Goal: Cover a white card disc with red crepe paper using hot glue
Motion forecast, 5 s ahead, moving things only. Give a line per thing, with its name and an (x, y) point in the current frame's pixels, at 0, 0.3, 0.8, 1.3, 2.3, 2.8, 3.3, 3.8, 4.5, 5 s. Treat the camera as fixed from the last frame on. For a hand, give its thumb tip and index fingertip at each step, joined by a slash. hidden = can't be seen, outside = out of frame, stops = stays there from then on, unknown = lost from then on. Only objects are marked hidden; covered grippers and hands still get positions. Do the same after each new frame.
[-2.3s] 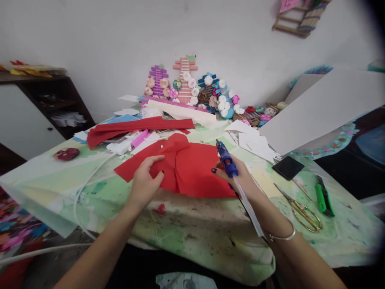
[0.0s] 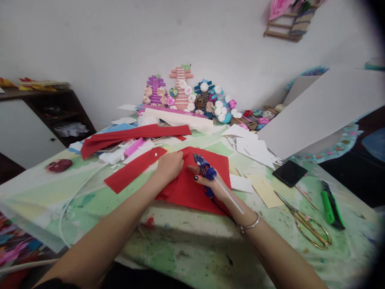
blue hot glue gun: (205, 169) (208, 168) (209, 167) (210, 168) (209, 169) (206, 175) (207, 173) (207, 173) (207, 172) (196, 178)
left hand: (180, 158)/(180, 159) (181, 163)/(183, 163) (183, 166)/(187, 162) (184, 175)/(191, 164) (162, 184)/(163, 174) (169, 182)/(161, 179) (161, 179)/(151, 176) (170, 182)/(166, 176) (168, 181)/(165, 184) (165, 182)/(160, 175)
right hand: (194, 178)/(191, 165) (196, 175)/(193, 164) (197, 175)/(193, 164) (197, 174)/(193, 163) (198, 176)/(193, 166) (193, 184)/(190, 177) (195, 182)/(190, 175) (195, 182)/(189, 176) (198, 181)/(193, 176) (189, 193)/(191, 190)

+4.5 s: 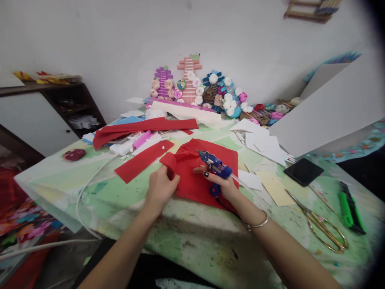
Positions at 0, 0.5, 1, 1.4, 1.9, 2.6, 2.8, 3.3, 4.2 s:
blue hot glue gun: (216, 166) (204, 172) (191, 178) (189, 181) (193, 185) (199, 174) (199, 175) (216, 169) (214, 167)
left hand: (176, 174)/(173, 176) (173, 174)/(168, 167) (170, 178)/(164, 168) (168, 178)/(162, 169) (169, 177)/(161, 171) (169, 177)/(163, 173) (169, 177)/(162, 174) (171, 177)/(168, 176) (180, 170)/(178, 177)
right hand: (206, 175)/(201, 170) (196, 186)/(198, 184) (185, 189)/(190, 188) (185, 189)/(191, 190) (191, 195)/(198, 196) (195, 185)/(201, 185) (197, 187)/(207, 187) (210, 181)/(209, 180) (208, 179)/(199, 164)

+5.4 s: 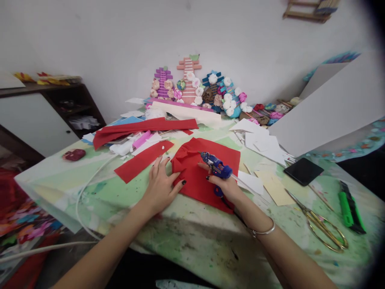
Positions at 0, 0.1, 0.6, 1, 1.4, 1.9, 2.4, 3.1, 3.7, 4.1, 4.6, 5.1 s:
card disc wrapped in red crepe paper: (205, 173) (205, 173) (204, 173) (204, 172) (204, 172) (204, 171) (204, 172) (203, 171) (201, 167) (198, 166) (197, 168) (197, 169)
blue hot glue gun: (218, 167) (217, 167) (220, 167) (219, 167) (219, 167) (219, 167) (219, 168) (216, 165) (191, 160) (195, 161) (198, 155) (195, 155)
left hand: (182, 181)/(180, 175) (181, 180)/(181, 172) (171, 160)/(173, 154) (176, 157)/(180, 162) (175, 156)/(176, 155) (180, 154)/(175, 157) (185, 151)/(185, 145) (181, 151)/(172, 153) (168, 165)/(169, 166) (171, 159)/(170, 165) (174, 154)/(170, 157) (175, 154)/(173, 159)
right hand: (208, 178)/(201, 163) (208, 178)/(201, 164) (209, 178)/(204, 162) (209, 178)/(204, 164) (209, 178)/(205, 162) (209, 178)/(205, 163) (210, 179)/(204, 168) (210, 178)/(206, 173) (190, 173)/(194, 169) (195, 174)/(193, 171) (198, 168)/(195, 166) (196, 167)/(194, 165)

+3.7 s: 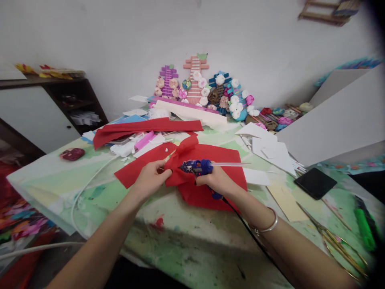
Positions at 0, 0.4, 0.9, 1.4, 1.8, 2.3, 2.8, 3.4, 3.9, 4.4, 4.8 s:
blue hot glue gun: (199, 167) (202, 168) (206, 162) (203, 162) (203, 162) (238, 163) (243, 166) stops
left hand: (173, 172)/(174, 172) (177, 166)/(176, 171) (180, 160)/(176, 164) (181, 159)/(179, 165) (180, 160)/(178, 165) (174, 161)/(175, 167) (191, 166)/(192, 164) (197, 166)/(196, 165) (178, 171)/(177, 156) (197, 190)/(189, 163) (189, 151)/(190, 147)
right hand: (197, 181)/(202, 178) (202, 183)/(200, 179) (205, 176)/(202, 173) (203, 175)/(201, 173) (203, 175)/(200, 172) (226, 172)/(224, 167) (230, 170)/(237, 170) stops

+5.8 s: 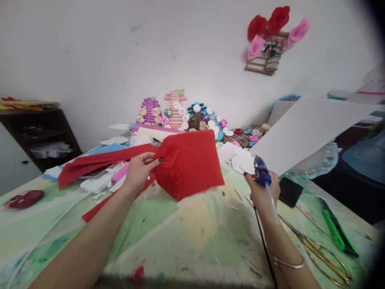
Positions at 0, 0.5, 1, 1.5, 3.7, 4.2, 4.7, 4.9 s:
card disc wrapped in red crepe paper: (188, 164) (184, 154) (205, 167) (194, 182) (193, 215) (179, 221) (172, 200) (168, 191)
blue hot glue gun: (233, 185) (241, 186) hidden hidden (238, 189) stops
left hand: (165, 161)/(161, 157) (167, 169)/(172, 164) (191, 200)/(203, 202) (173, 161)/(172, 158) unknown

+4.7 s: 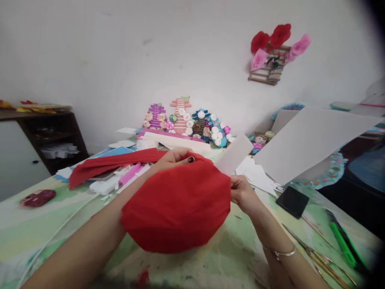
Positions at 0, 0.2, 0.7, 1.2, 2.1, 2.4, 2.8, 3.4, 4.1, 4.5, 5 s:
card disc wrapped in red crepe paper: (178, 205) (176, 195) (181, 197) (183, 198) (182, 198) (182, 196) (180, 195) (180, 194) (179, 191) stops
right hand: (221, 196)/(218, 190) (221, 183)/(215, 182) (212, 187)/(202, 185) (220, 186)/(211, 179) (198, 235)/(197, 232) (198, 219)/(196, 226) (197, 214)/(196, 219) (197, 208)/(194, 211) (199, 209)/(198, 211) (196, 209)/(197, 211) (224, 188)/(229, 193)

